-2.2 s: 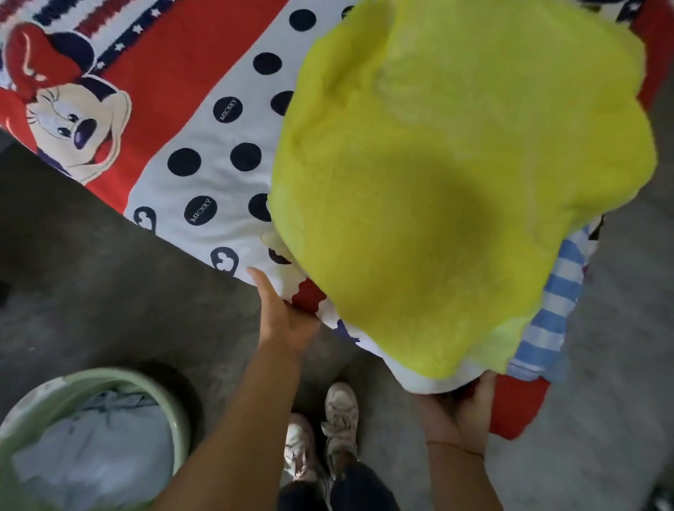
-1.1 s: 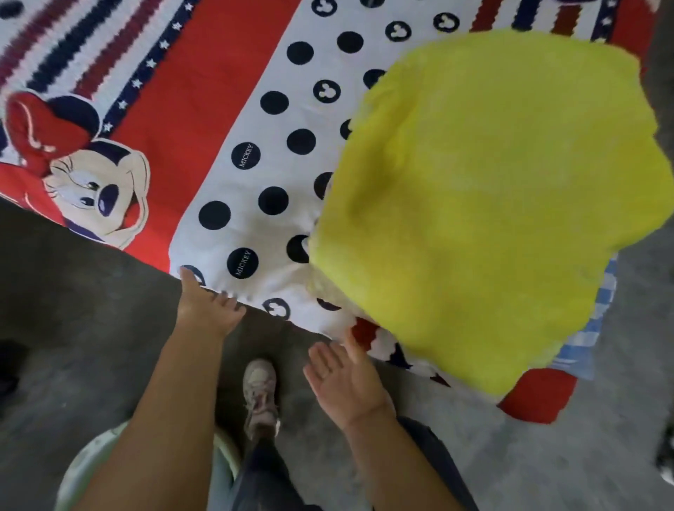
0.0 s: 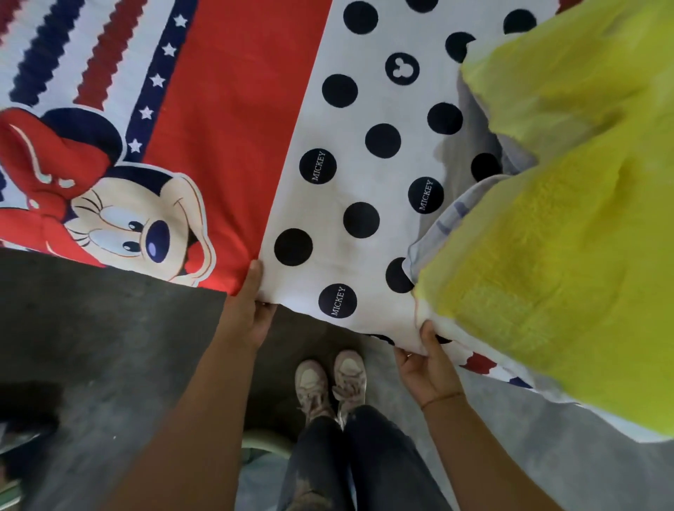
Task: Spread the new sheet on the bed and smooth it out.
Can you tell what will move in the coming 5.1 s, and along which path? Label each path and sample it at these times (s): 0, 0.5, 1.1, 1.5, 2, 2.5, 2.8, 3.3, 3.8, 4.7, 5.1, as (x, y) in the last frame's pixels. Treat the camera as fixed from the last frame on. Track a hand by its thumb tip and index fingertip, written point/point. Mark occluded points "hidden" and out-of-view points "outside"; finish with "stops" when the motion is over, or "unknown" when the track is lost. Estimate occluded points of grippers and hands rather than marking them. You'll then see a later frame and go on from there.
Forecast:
Mickey Mouse bed sheet: (253, 137) (216, 79) (85, 40) (106, 62) (50, 37) outside outside outside outside outside outside
left hand: (262, 262)/(265, 256) (79, 249)/(114, 260) outside/(52, 173) (3, 178)/(54, 179) outside outside outside outside outside outside outside
right hand: (422, 323)/(417, 309) (283, 315)/(265, 331) (211, 200)/(232, 216) (206, 229)/(240, 236) (136, 252)/(130, 279) outside outside outside outside outside outside

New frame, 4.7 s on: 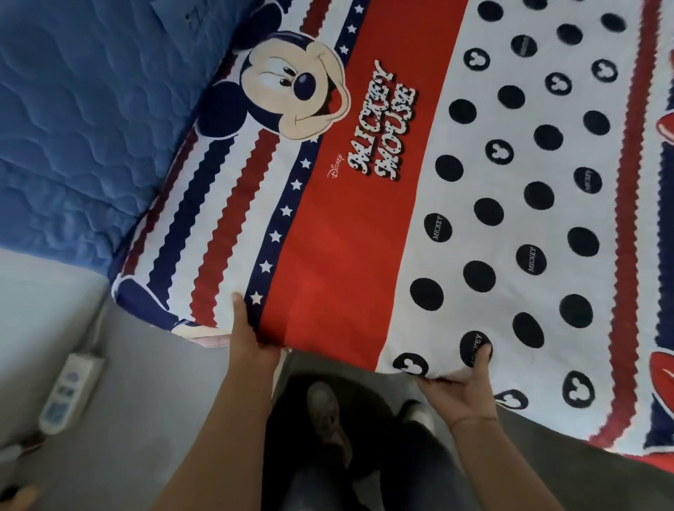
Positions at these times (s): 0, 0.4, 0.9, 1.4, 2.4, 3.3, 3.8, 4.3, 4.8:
Mickey Mouse bed sheet: (442, 205) (413, 205) (383, 208) (329, 182) (286, 171) (286, 184) (290, 177) (358, 177) (382, 163)
left hand: (242, 287)/(260, 288) (239, 262)/(258, 261) (235, 290)/(225, 301) (129, 247)/(159, 280) (127, 261)/(89, 266) (134, 251)/(152, 255) (146, 253)/(127, 249) (246, 244)/(223, 214) (247, 246)/(226, 217)
right hand: (482, 336)/(437, 327) (479, 326)/(452, 320) (460, 337)/(422, 340) (349, 308)/(340, 310) (333, 312)/(334, 325) (332, 314)/(328, 331) (280, 316)/(274, 356) (291, 248)/(319, 216) (283, 267)/(303, 239)

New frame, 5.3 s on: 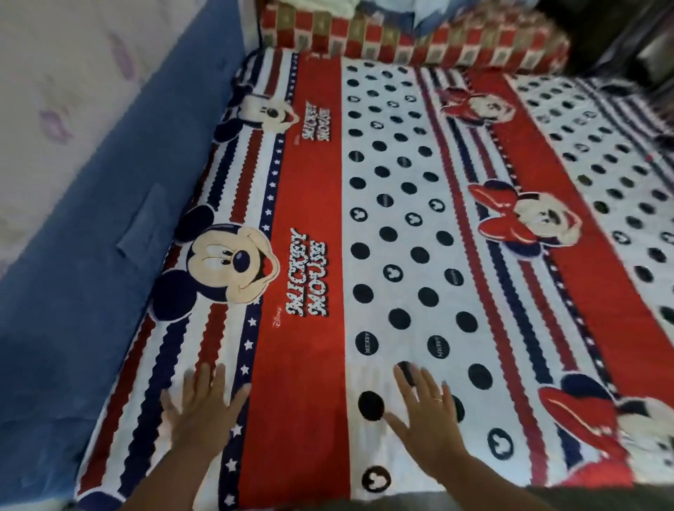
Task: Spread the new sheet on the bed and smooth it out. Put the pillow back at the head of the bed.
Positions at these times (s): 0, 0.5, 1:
left hand: (248, 380)/(219, 358) (650, 262)/(581, 223) outside
right hand: (387, 397)/(403, 366) outside outside

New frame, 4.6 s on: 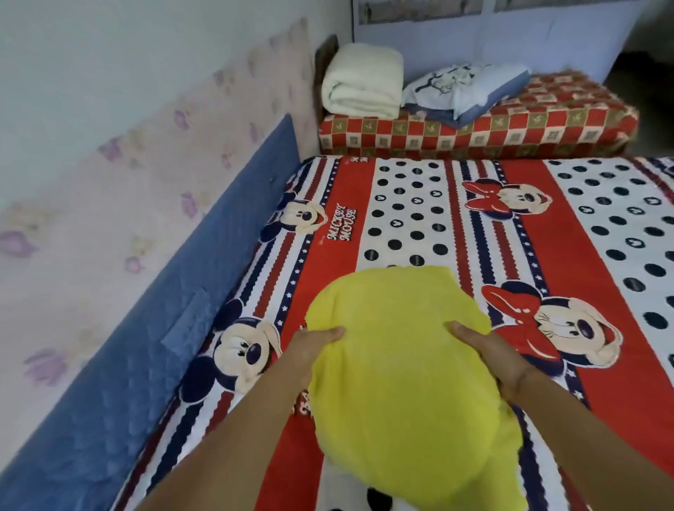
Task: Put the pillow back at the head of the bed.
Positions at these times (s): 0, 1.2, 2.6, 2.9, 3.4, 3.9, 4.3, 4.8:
yellow towel-covered pillow: (411, 379) (346, 218) (342, 239) (339, 227) stops
left hand: (350, 329)/(336, 335) (308, 173)/(295, 174) (300, 234)/(283, 264) (293, 221)/(279, 229) (312, 204)/(294, 207) (519, 286)/(474, 273) outside outside
right hand: (450, 323)/(442, 324) (356, 171)/(369, 172) (357, 249)/(374, 265) (351, 225)/(377, 224) (361, 209)/(394, 203) (586, 316)/(627, 309) outside outside

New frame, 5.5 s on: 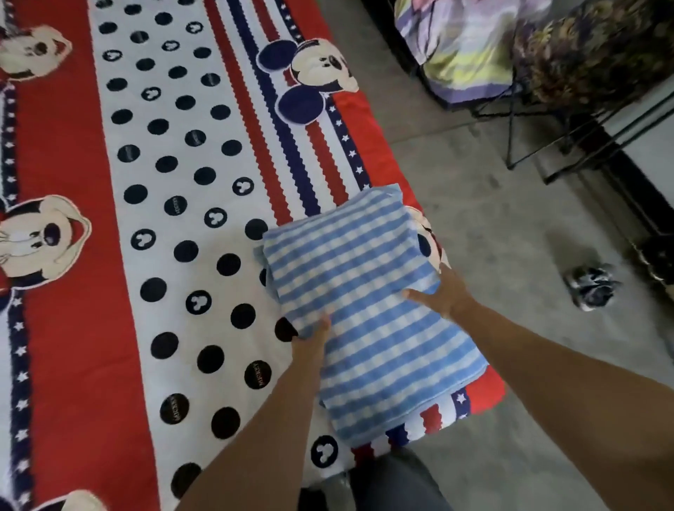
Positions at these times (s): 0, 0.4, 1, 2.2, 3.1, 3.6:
blue checked pillow: (369, 311) (372, 308) (194, 369) outside outside outside
left hand: (327, 307)/(302, 330) (342, 306)/(321, 318) (83, 392)/(104, 389) unknown
right hand: (395, 288)/(432, 263) (393, 282)/(395, 273) (191, 347)/(210, 326) outside outside outside

